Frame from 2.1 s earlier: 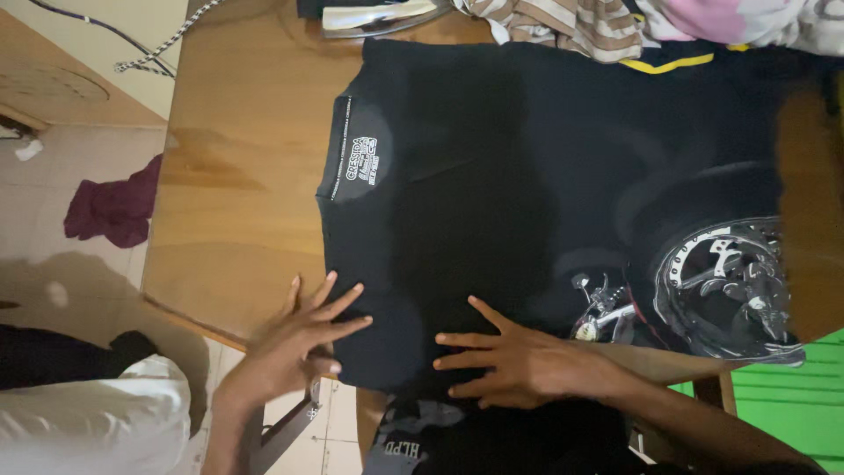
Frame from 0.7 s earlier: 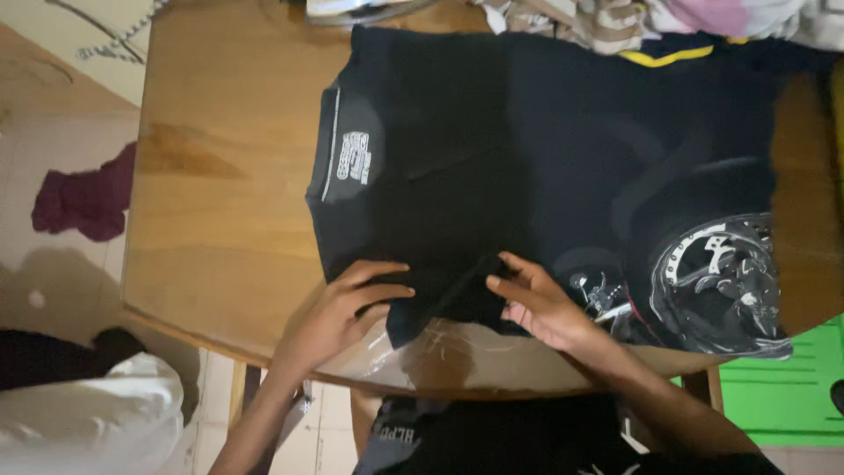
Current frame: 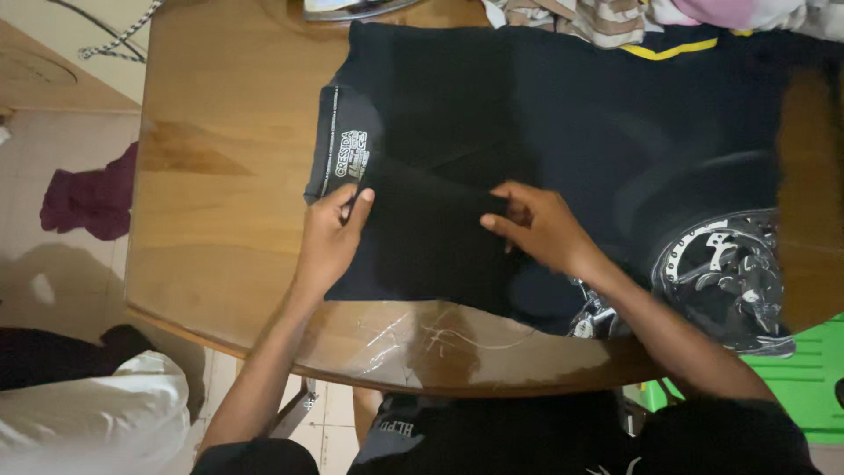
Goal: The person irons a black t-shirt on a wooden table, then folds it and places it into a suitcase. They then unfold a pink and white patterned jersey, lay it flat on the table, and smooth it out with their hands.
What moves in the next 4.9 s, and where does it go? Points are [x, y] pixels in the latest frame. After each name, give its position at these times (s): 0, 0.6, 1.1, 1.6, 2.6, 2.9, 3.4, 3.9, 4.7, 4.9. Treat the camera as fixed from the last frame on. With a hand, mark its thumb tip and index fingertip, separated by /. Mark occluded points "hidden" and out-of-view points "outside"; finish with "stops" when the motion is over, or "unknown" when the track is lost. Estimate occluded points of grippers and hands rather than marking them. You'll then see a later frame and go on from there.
black printed t-shirt: [547, 178] [553, 167] [544, 166] [545, 162] [546, 153] [548, 195] [545, 208] [539, 197] stops
left hand: [369, 192]/[360, 215] [436, 259]/[431, 223] [391, 282]/[412, 251] [333, 274]/[360, 252] [350, 254]/[358, 229] [334, 296]/[336, 277] [345, 262]/[334, 257] [360, 126]/[345, 135] [405, 111]/[389, 108] [401, 111]/[383, 110]
right hand: [486, 219]/[488, 201] [503, 274]/[497, 232] [625, 333]/[620, 304] [701, 317]/[691, 299] [701, 281]/[704, 268] [724, 335]/[708, 325] [754, 295]/[733, 290] [701, 143]/[706, 139] [719, 141]/[725, 140] [713, 149]/[722, 149]

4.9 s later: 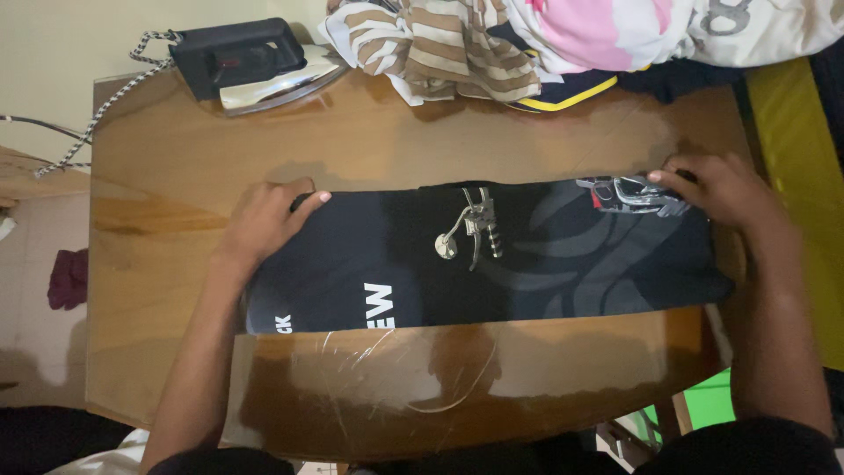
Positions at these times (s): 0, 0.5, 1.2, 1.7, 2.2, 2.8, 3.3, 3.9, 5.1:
black printed t-shirt: [483, 253] [481, 249] [500, 88] [476, 196] [473, 218] stops
left hand: [324, 196]/[309, 196] [321, 238]/[307, 208] [272, 105]/[231, 65] [275, 260]/[300, 231] [340, 242]/[323, 201] [338, 188]/[305, 151] [335, 193]/[300, 155] [332, 171]/[308, 132] [360, 198]/[359, 158]
right hand: [656, 181]/[668, 177] [660, 207]/[678, 180] [782, 104]/[808, 89] [695, 273]/[699, 243] [594, 259]/[593, 214] [457, 195]/[455, 154] [612, 191]/[614, 157] [612, 217]/[623, 173] [658, 164]/[660, 125]

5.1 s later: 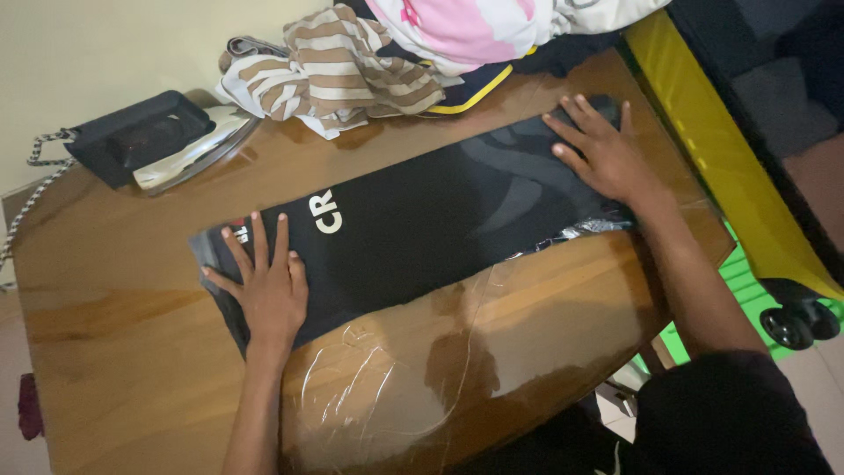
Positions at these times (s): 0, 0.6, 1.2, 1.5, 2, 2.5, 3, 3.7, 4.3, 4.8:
black printed t-shirt: [429, 220] [419, 228] [420, 232] [418, 235] [422, 237] [421, 250] [421, 250] [421, 250] [421, 250] [434, 250]
left hand: [291, 257]/[280, 219] [362, 319]/[360, 288] [337, 316]/[341, 294] [324, 337]/[311, 302] [307, 335]/[287, 322] [343, 239]/[329, 202] [301, 248]/[274, 215] [301, 308]/[270, 270] [306, 306]/[274, 270] [510, 240]/[488, 188]
right hand: [555, 155]/[548, 121] [605, 224]/[602, 200] [633, 226]/[639, 212] [627, 235]/[625, 215] [620, 260]/[632, 216] [413, 237]/[396, 196] [552, 147]/[558, 112] [540, 161]/[551, 120] [543, 160]/[559, 114] [617, 175]/[641, 147]

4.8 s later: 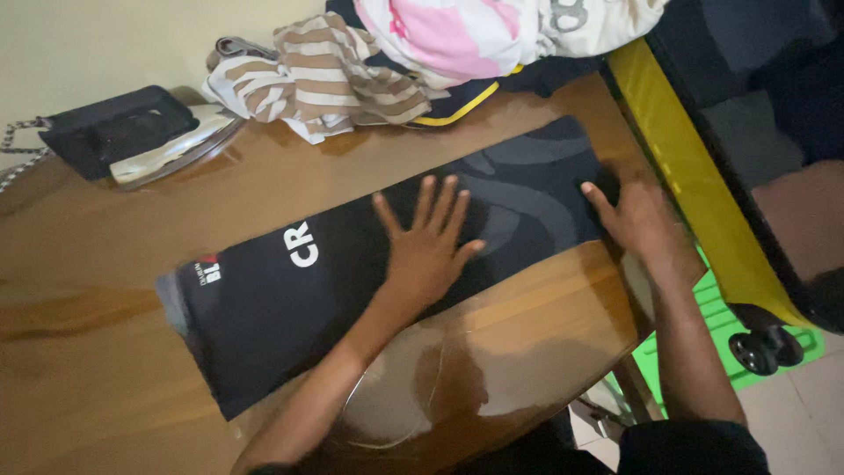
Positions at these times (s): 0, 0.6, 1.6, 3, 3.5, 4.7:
black printed t-shirt: [396, 251] [394, 252] [363, 271] [344, 277] [341, 276] [353, 274]
left hand: [479, 244]/[460, 193] [518, 227]/[503, 183] [477, 187]/[468, 188] [409, 218]/[411, 217] [407, 207]/[388, 189] [451, 254]/[427, 201]
right hand: [585, 186]/[609, 160] [579, 189]/[603, 176] [504, 254]/[501, 237] [488, 293]/[450, 249] [484, 299]/[448, 262] [482, 218]/[509, 166]

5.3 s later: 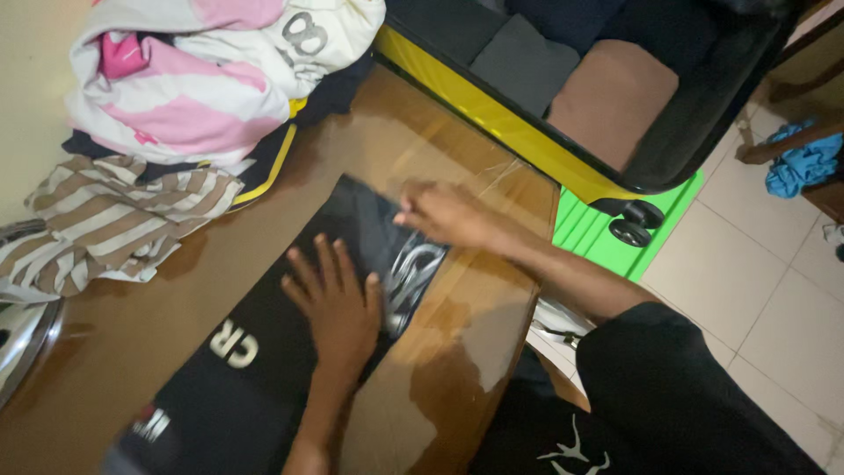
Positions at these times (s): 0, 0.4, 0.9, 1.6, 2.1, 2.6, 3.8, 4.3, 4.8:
black printed t-shirt: [290, 336] [366, 254] [338, 268] [330, 299] [320, 301] [320, 301] [327, 289] stops
left hand: [374, 277]/[337, 242] [392, 270]/[378, 233] [388, 276]/[372, 239] [297, 271]/[271, 243] [344, 277]/[309, 245] [332, 277]/[308, 245] [398, 321]/[362, 285] [394, 318]/[358, 287] [392, 313]/[365, 288]
right hand: [396, 218]/[413, 208] [455, 128]/[470, 110] [427, 170]/[401, 94] [379, 347]/[340, 332] [361, 291]/[337, 238] [368, 312]/[340, 261] [388, 240]/[393, 187] [384, 245]/[391, 177] [430, 289]/[389, 270]

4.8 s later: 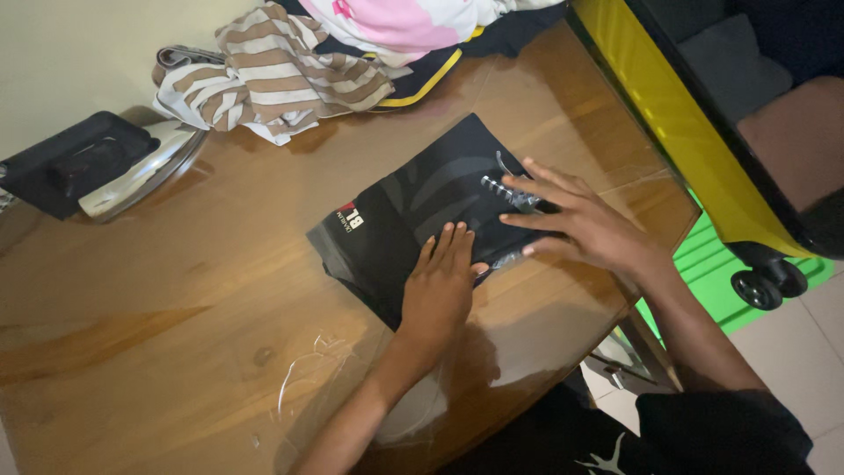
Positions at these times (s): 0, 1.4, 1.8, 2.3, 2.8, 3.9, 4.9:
black printed t-shirt: [430, 218] [429, 219] [426, 217] [432, 224] [467, 179] [446, 265] [640, 206]
left hand: [484, 267]/[467, 233] [495, 281]/[484, 238] [467, 277]/[485, 237] [423, 285]/[419, 238] [412, 275]/[400, 241] [420, 222]/[384, 197] [600, 110]/[586, 108]
right hand: [530, 260]/[500, 225] [537, 235]/[518, 225] [527, 254]/[516, 230] [522, 214]/[530, 164] [528, 119]/[524, 65] [491, 245]/[502, 194] [718, 247]/[703, 207]

